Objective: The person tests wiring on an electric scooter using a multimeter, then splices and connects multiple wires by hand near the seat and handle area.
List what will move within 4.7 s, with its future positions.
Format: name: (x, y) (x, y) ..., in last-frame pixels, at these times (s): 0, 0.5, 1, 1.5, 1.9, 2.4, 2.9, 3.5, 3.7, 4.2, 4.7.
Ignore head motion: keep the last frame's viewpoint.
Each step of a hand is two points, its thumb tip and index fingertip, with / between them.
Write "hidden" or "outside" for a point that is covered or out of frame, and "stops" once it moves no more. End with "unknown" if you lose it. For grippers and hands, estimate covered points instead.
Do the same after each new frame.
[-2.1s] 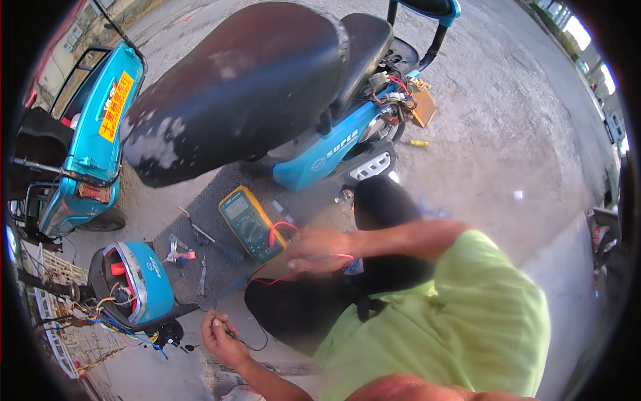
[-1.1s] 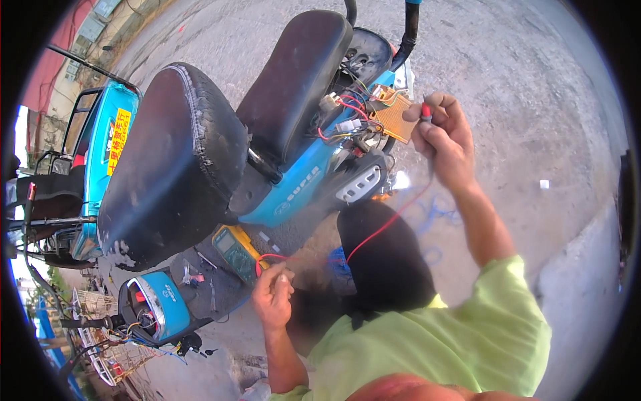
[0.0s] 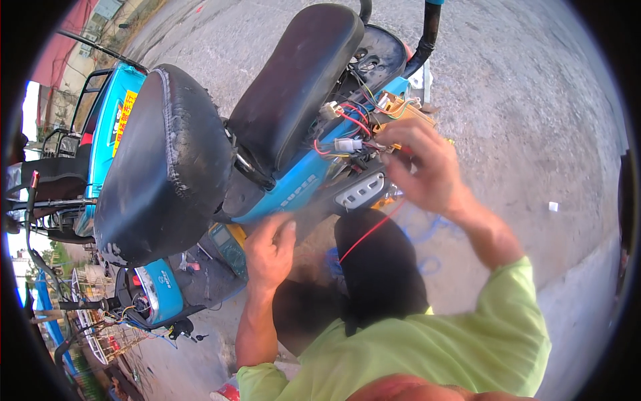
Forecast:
red test probe: (413, 160) (418, 127) (418, 108) (418, 91) (418, 77) (392, 33) (360, 76) (365, 70) (366, 70) (371, 68) (382, 73)
orange controller box: (411, 115) (398, 124) (397, 129) (413, 113) (407, 132) stops
long black passenger seat: (295, 85) (295, 85) (295, 85) (295, 85) (294, 74) (288, 62) (289, 64) (296, 64) (296, 63) (290, 82) (291, 83)
white connector with red and blue wires: (330, 110) (330, 110) (330, 110) (330, 110) (330, 110) (330, 110) (334, 107) (340, 86) stops
left hand: (291, 225)/(290, 216) (318, 181)/(310, 154) (335, 173)/(333, 152) (295, 148)/(293, 121) (287, 139)/(288, 123) (286, 162)/(290, 147) (292, 156)/(291, 137) (306, 145)/(305, 128) (309, 146)/(308, 129) (311, 149)/(305, 134) (311, 151)/(307, 134)
right hand: (390, 156)/(382, 140) (398, 130)/(392, 96) (397, 142)/(391, 89) (418, 126)/(408, 76) (361, 48)/(355, 52) (356, 38)/(341, 23) (347, 108)/(332, 68) (357, 78)/(346, 63) (360, 76)/(348, 60) (363, 76)/(352, 62) (362, 88)/(356, 72)

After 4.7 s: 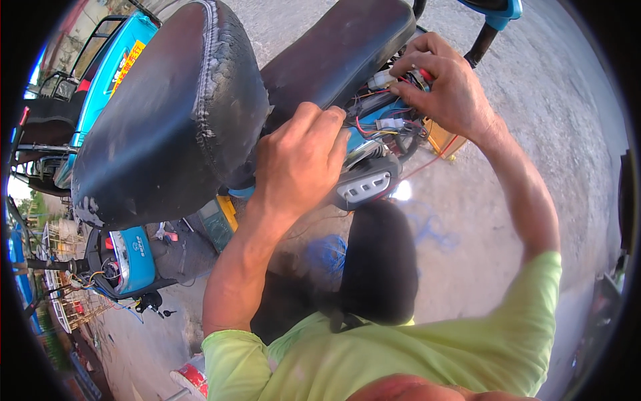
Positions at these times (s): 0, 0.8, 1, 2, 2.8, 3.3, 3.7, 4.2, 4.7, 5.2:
red test probe: (426, 75) (429, 94) (429, 114) (471, 124) (434, 57) (443, 75) (451, 90) (448, 91) (446, 94) (449, 130)
right hand: (402, 83)/(400, 67) (407, 105)/(406, 94) (407, 120)/(403, 109) (438, 120)/(434, 105) (413, 73)/(407, 53) (412, 88)/(407, 73) (414, 93)/(409, 82) (415, 91)/(410, 83) (411, 94)/(408, 85) (417, 131)/(418, 114)

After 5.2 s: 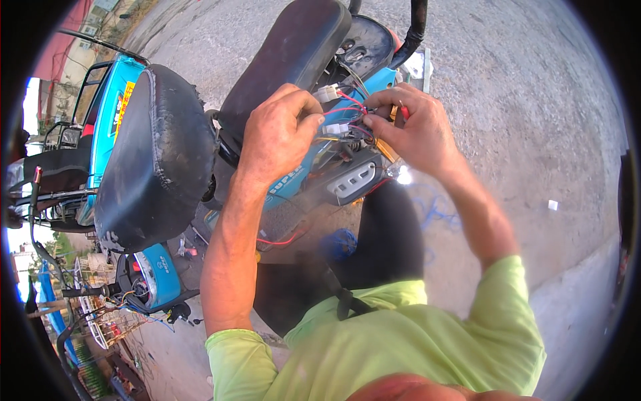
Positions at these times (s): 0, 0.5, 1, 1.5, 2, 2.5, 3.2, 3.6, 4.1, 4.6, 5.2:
red test probe: (404, 112) (378, 126) (381, 125) (384, 124) (388, 101) (381, 88) (381, 109) (390, 106) (390, 90) (383, 91) (382, 100)
white connector with red and blue wires: (327, 93) (320, 100) (321, 100) (324, 100) (323, 103) (325, 101) (324, 102) stops
left hand: (316, 120)/(315, 115) (317, 120)/(314, 113) (316, 120)/(315, 114) (320, 119)/(316, 108) (315, 111)/(316, 94) (317, 111)/(316, 91) (320, 110)/(318, 95) stops
right hand: (370, 121)/(369, 104) (358, 124)/(347, 109) (358, 122)/(348, 108) (359, 123)/(350, 108) (359, 107)/(358, 92) (350, 99)/(348, 88) (353, 110)/(353, 97) (360, 112)/(361, 99) (359, 110)/(364, 107) (360, 116)/(369, 112) (359, 117)/(370, 111)

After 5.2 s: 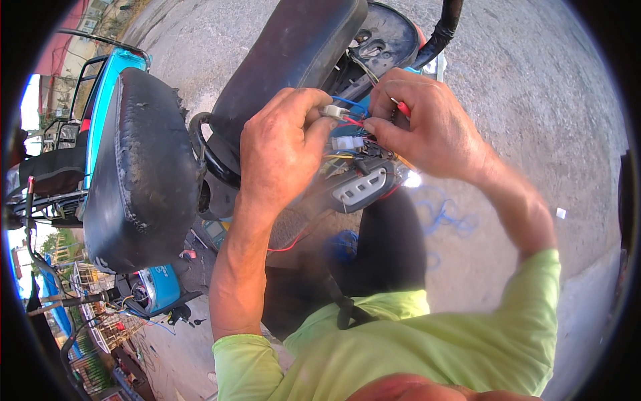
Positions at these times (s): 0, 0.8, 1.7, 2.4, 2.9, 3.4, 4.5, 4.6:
red test probe: (403, 108) (409, 126) (424, 104) (426, 98) (433, 97) (435, 110) (428, 109) (420, 112)
black test probe: hidden hidden hidden (294, 113) (265, 108) hidden hidden hidden
white connector with red and blue wires: (334, 112) (336, 117) (343, 105) (344, 100) (357, 88) (356, 95) (344, 102) (339, 106)
left hand: (325, 123)/(324, 99) (323, 126)/(326, 104) (329, 123)/(324, 91) (320, 119)/(312, 96) (291, 98)/(291, 83) (321, 103)/(323, 91) (315, 99)/(316, 95) (307, 104)/(306, 102)
right hand: (374, 128)/(387, 120) (375, 134)/(388, 128) (387, 104)/(387, 105) (389, 97)/(385, 98) (399, 91)/(398, 89) (403, 101)/(405, 96) (394, 103)/(393, 99) (386, 107)/(382, 106)

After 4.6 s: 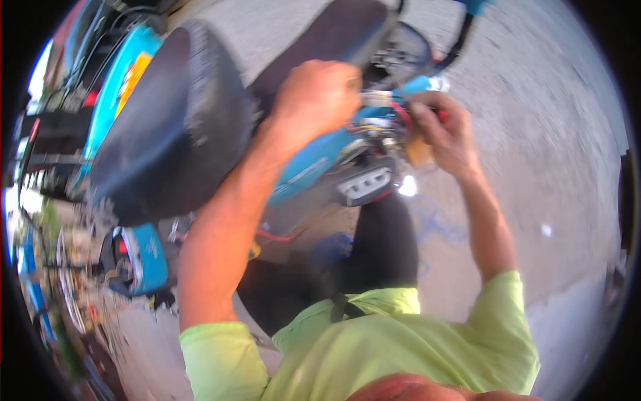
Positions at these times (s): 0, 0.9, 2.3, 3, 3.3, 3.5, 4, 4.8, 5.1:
dark-handled screwdriver: (201, 227) (201, 227) (201, 227) (203, 237) (194, 287) (233, 314) (268, 316) hidden hidden
small red-handled cutters: (178, 228) (178, 228) (182, 223) (182, 264) (184, 282) (222, 311) hidden hidden hidden
short cable with coloured wire ends: hidden (183, 206) (183, 206) (183, 202) (172, 260) (213, 292) (249, 297) hidden hidden
left hand: (352, 90)/(348, 89) (287, 219)/(290, 199) (190, 222)/(189, 223) (204, 220)/(192, 213) (196, 279)/(184, 268) (231, 308)/(222, 301) (263, 298)/(254, 297) (190, 243)/(184, 236) (198, 240)/(193, 233)
right hand: (416, 106)/(410, 106) (321, 230)/(323, 219) (309, 269)/(311, 263) (305, 266)/(300, 258) (307, 264)/(306, 257) (314, 265)/(315, 258) (316, 263)/(317, 257) (309, 263)/(309, 256) (305, 264)/(305, 257)

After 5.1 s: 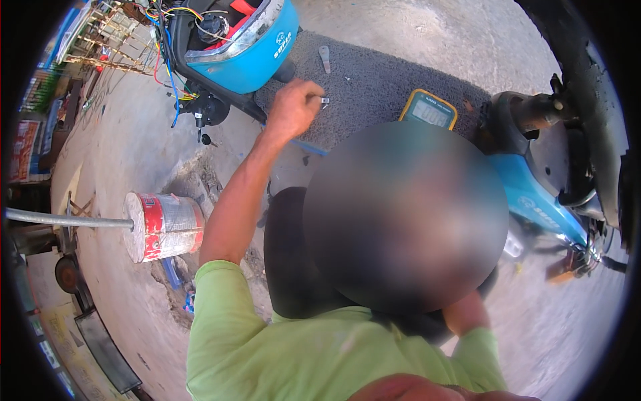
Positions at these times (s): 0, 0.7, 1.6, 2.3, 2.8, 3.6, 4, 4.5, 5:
yellow and green multimeter: (429, 113) (429, 113) (429, 113) (429, 113) (429, 113) (419, 148) (415, 160) (360, 218) (379, 221)
left hand: (318, 103)/(319, 91) (321, 104)/(320, 97) (325, 99)/(326, 96) (275, 193)/(273, 190) (251, 230)/(251, 230) (262, 219)/(264, 221) (258, 224)/(263, 227) (263, 222)/(266, 226) (260, 216)/(260, 214)
right hand: (386, 234)/(388, 227) (386, 233)/(387, 223) (388, 230)/(387, 221) (400, 236)/(402, 230) (395, 235)/(400, 220) (426, 176)/(400, 186) (409, 206)/(404, 208) (367, 243)/(370, 251) (393, 250)/(396, 246)

